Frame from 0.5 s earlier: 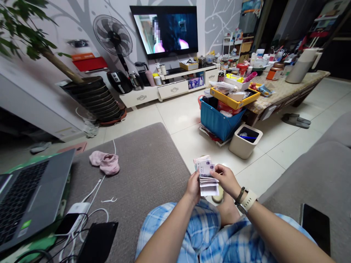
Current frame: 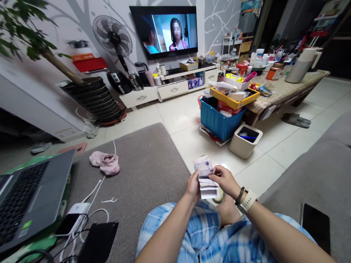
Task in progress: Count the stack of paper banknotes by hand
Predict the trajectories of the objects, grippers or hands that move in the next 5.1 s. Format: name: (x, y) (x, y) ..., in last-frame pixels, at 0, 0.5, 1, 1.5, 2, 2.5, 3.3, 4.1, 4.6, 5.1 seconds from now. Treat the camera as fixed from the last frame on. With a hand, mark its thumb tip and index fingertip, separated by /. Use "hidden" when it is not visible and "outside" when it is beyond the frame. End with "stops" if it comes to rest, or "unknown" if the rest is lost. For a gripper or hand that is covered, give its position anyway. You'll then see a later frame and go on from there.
right hand: (209, 175)/(212, 177) (209, 172)/(208, 176) (208, 172)/(211, 179) (208, 173)/(211, 178) (209, 172)/(209, 176) (208, 172)/(210, 180) (211, 169)/(213, 175) stops

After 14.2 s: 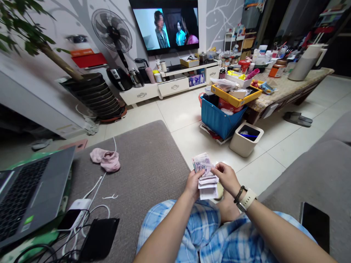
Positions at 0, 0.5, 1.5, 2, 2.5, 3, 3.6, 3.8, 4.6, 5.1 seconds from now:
left hand: (206, 169)/(205, 168) (200, 165)/(204, 166) (200, 165)/(205, 166) (202, 166)/(204, 166) (206, 170)/(204, 168) (202, 165)/(204, 167) (201, 164)/(203, 166) (201, 164)/(203, 166) (205, 168)/(204, 167) (201, 165)/(203, 167)
right hand: (210, 168)/(215, 173) (210, 169)/(212, 173) (209, 169)/(211, 179) (207, 174)/(212, 175) (210, 168)/(215, 173) (210, 168)/(214, 172) (211, 167)/(211, 172) (211, 168)/(211, 173) (210, 168)/(216, 170) (211, 168)/(214, 172)

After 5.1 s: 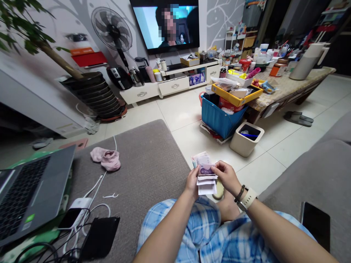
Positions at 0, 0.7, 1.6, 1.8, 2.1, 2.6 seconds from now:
left hand: (201, 164)/(203, 166) (201, 164)/(204, 166) (207, 169)/(205, 167) (205, 166)/(205, 166) (202, 164)/(204, 165) (202, 163)/(204, 165)

